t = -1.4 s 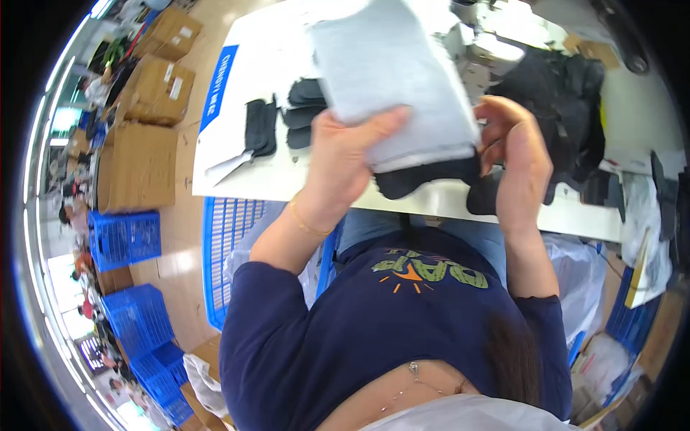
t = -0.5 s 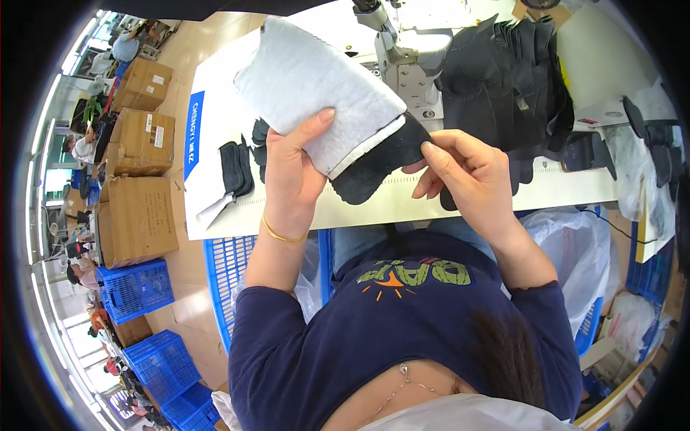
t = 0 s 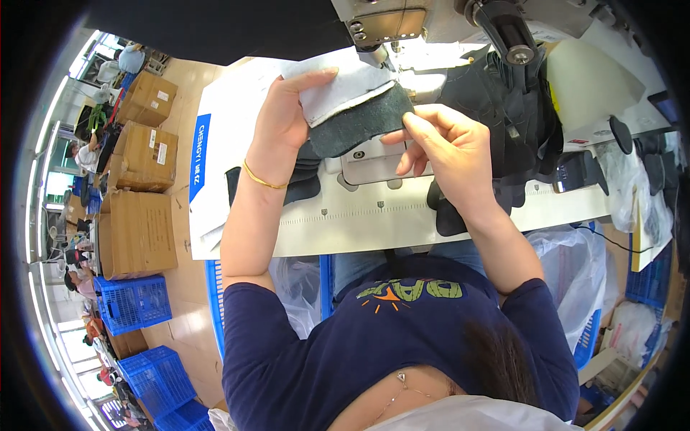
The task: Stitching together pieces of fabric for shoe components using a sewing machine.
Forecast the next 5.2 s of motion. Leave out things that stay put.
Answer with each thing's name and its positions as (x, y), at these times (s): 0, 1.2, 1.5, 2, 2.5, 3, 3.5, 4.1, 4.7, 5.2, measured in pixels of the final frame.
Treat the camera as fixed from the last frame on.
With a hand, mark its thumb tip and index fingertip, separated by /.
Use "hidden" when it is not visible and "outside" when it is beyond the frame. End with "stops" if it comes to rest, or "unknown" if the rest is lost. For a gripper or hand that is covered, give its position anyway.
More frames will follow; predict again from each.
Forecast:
white fabric lining with dark cuff: (347, 95) (342, 83) (349, 83) (384, 92) (398, 91) (399, 93) (400, 92) (395, 90) (391, 82) (389, 79)
left hand: (326, 71)/(332, 64) (326, 46)/(333, 45) (348, 112)/(320, 62) (370, 117)/(377, 92) (364, 118)/(387, 91) (372, 119)/(390, 96) (369, 120)/(390, 97) (367, 117)/(385, 93) (364, 104)/(381, 80) (368, 106)/(383, 76)
right hand: (411, 116)/(396, 124) (404, 102)/(392, 111) (407, 104)/(393, 115) (407, 103)/(392, 111) (398, 116)/(388, 102) (393, 120)/(377, 110) (393, 117)/(377, 116) (383, 118)/(368, 109) (372, 118)/(365, 93) (373, 117)/(364, 88)

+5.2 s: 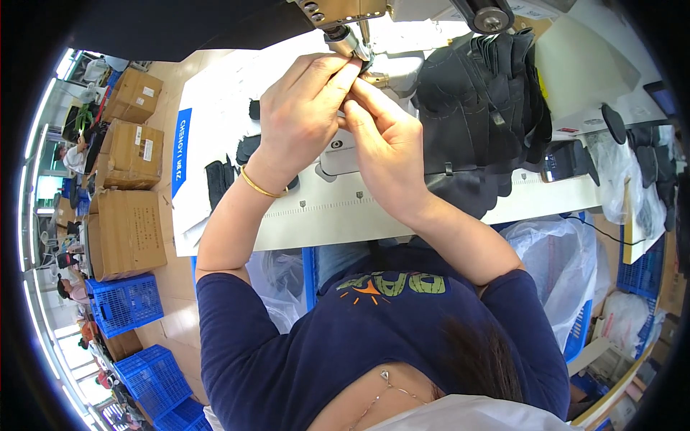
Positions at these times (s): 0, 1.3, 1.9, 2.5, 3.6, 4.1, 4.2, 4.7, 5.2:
white fabric lining with dark cuff: (364, 65) (362, 74) (365, 75) (369, 71) (359, 73) (355, 74) (356, 73) (355, 67) (374, 79)
black leather shoe piece: hidden (338, 134) (347, 141) (363, 145) (375, 151) (375, 154) (376, 152) (379, 138) (380, 120)
left hand: (342, 94)/(358, 61) (340, 88)/(358, 65) (338, 94)/(356, 65) (349, 100)/(352, 83) (356, 128)/(372, 96) (355, 133)/(371, 100) (354, 133)/(371, 99) (357, 118)/(371, 87) (358, 114)/(372, 83)
right hand: (347, 105)/(339, 75) (339, 108)/(341, 124) (346, 112)/(339, 119) (357, 110)/(353, 127) (379, 122)/(364, 112) (380, 124)/(362, 112) (379, 122)/(362, 110) (384, 106)/(365, 98) (385, 96)/(361, 89)

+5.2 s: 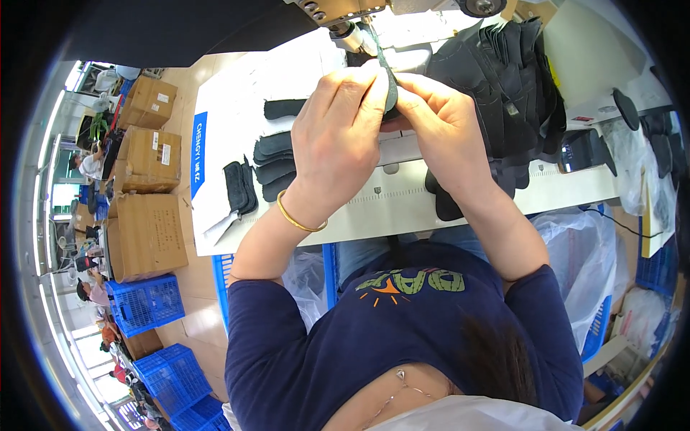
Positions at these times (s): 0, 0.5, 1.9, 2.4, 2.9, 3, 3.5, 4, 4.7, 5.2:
white fabric lining with dark cuff: (384, 73) (371, 69) (370, 65) (377, 65) (377, 61) (377, 59) (375, 60) (377, 56) (251, 94) (248, 110)
black leather shoe piece: (392, 114) hidden hidden hidden hidden hidden hidden hidden (342, 118) (347, 150)
left hand: (370, 109)/(382, 78) (373, 113)/(387, 95) (357, 118)/(373, 87) (356, 103)/(369, 74) (352, 94)/(367, 63) (352, 93)/(367, 63) (357, 90)/(366, 61) (361, 86)/(368, 63) (331, 93)/(355, 64) (346, 103)/(367, 66)
right hand: (396, 90)/(372, 84) (391, 115)/(369, 101) (388, 114)/(359, 91) (374, 118)/(349, 79) (359, 122)/(344, 72) (359, 121)/(344, 72) (361, 120)/(343, 79) (368, 115)/(347, 78) (348, 130)/(348, 82) (360, 129)/(343, 91)

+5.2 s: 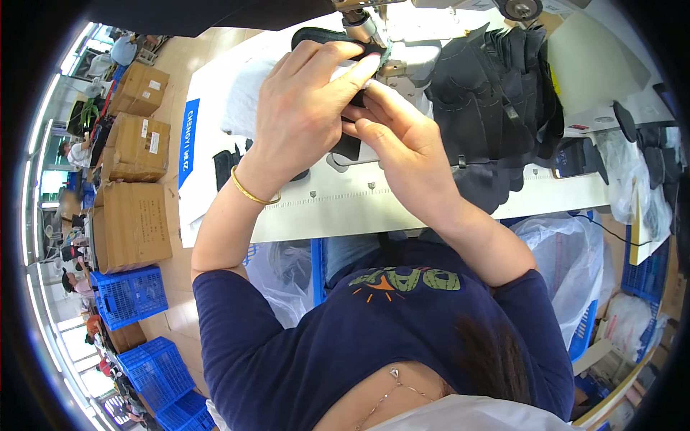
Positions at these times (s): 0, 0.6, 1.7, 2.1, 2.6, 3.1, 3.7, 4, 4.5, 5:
white fabric lining with dark cuff: (253, 92) (277, 124) (289, 121) (378, 101) (262, 144) (209, 188) stops
black leather shoe piece: (348, 142) (387, 128) (391, 143) (398, 145) hidden hidden hidden hidden hidden hidden
white fabric lining with dark cuff: (287, 73) (287, 73) (287, 73) (287, 73) (287, 73) (287, 73) (298, 71) (292, 93) (315, 124) (329, 126)
black leather shoe piece: (465, 115) (465, 115) (465, 115) (465, 115) (465, 115) (458, 136) (460, 146) (493, 141) (410, 158) (419, 148)
left hand: (349, 95)/(375, 58) (377, 110)/(384, 74) (387, 106)/(386, 74) (381, 111)/(377, 77) (235, 142)/(239, 115) (224, 95)/(219, 84) (289, 74)/(272, 67) (290, 84)/(290, 65) (325, 141)/(317, 119) (320, 134)/(306, 106)
right hand: (363, 122)/(348, 82) (394, 105)/(378, 99) (397, 82)/(380, 78) (400, 93)/(387, 88) (394, 145)/(391, 134) (468, 163)/(491, 138) (483, 138)/(491, 135) (509, 145)/(519, 138) (407, 165)/(399, 148) (428, 161)/(410, 153)

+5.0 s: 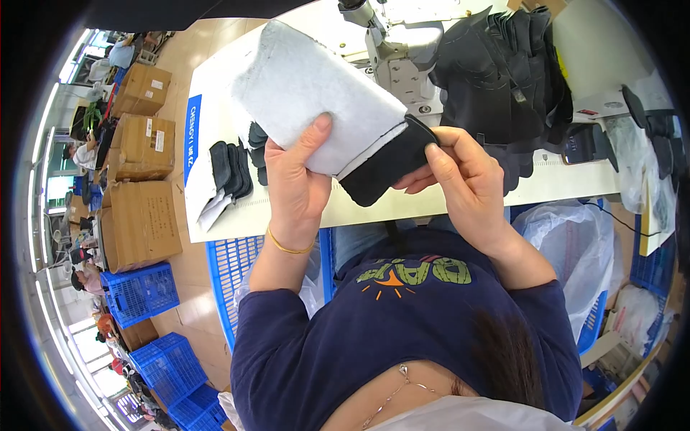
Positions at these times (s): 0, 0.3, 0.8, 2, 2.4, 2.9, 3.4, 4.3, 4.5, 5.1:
white fabric lining with dark cuff: (329, 111) (328, 93) (334, 52) (328, 38) (349, 42) (387, 46) (388, 46) (385, 35) stops
black leather shoe piece: (424, 129) (420, 122) hidden (327, 80) (332, 83) hidden hidden hidden hidden hidden
left hand: (321, 121)/(307, 94) (321, 91)/(304, 68) (315, 29)/(312, 20) (295, 15)/(307, 13) (317, 66)/(331, 38) (359, 78)/(377, 47) (360, 84)/(375, 55) (360, 69)/(374, 37) stops
right hand: (434, 144)/(416, 137) (427, 138)/(413, 141) (410, 69)/(391, 85) (386, 56)/(368, 78) (393, 59)/(375, 76) (376, 74)/(361, 69) (373, 77)/(363, 87) (366, 86)/(356, 48) (366, 85)/(356, 49) (374, 86)/(361, 55)

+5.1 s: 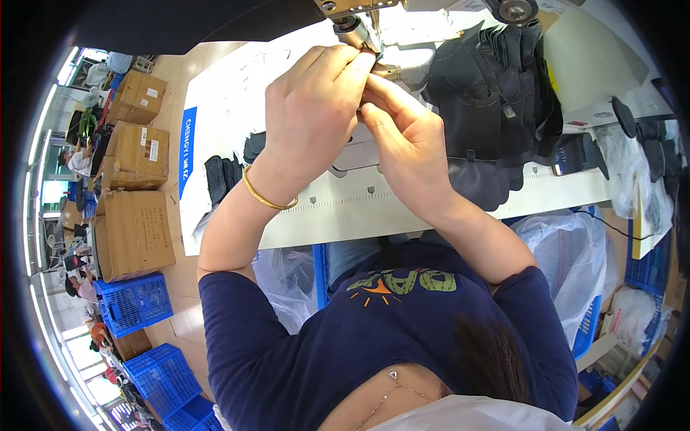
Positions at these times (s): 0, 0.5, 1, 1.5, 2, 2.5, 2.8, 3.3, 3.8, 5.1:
white fabric lining with dark cuff: (378, 55) (371, 69) (376, 73) (378, 60) (367, 79) (371, 66) (370, 66) (368, 60) (384, 68) (376, 63)
black leather shoe piece: hidden (354, 131) (363, 139) (383, 138) (391, 118) (392, 141) (396, 144) (392, 129) hidden hidden
left hand: (351, 86)/(366, 56) (345, 90)/(367, 58) (353, 91)/(371, 65) (363, 104)/(366, 90) (368, 107)/(374, 85) (367, 126)/(391, 88) (369, 123)/(395, 88) (364, 115)/(392, 80) (359, 107)/(384, 74) (366, 119)/(378, 85)
right hand: (367, 107)/(355, 76) (349, 108)/(355, 121) (360, 114)/(358, 128) (376, 113)/(369, 121) (400, 104)/(383, 106) (399, 117)/(381, 113) (402, 119)/(381, 111) (400, 109)/(380, 102) (388, 106)/(369, 92) (383, 117)/(364, 106)

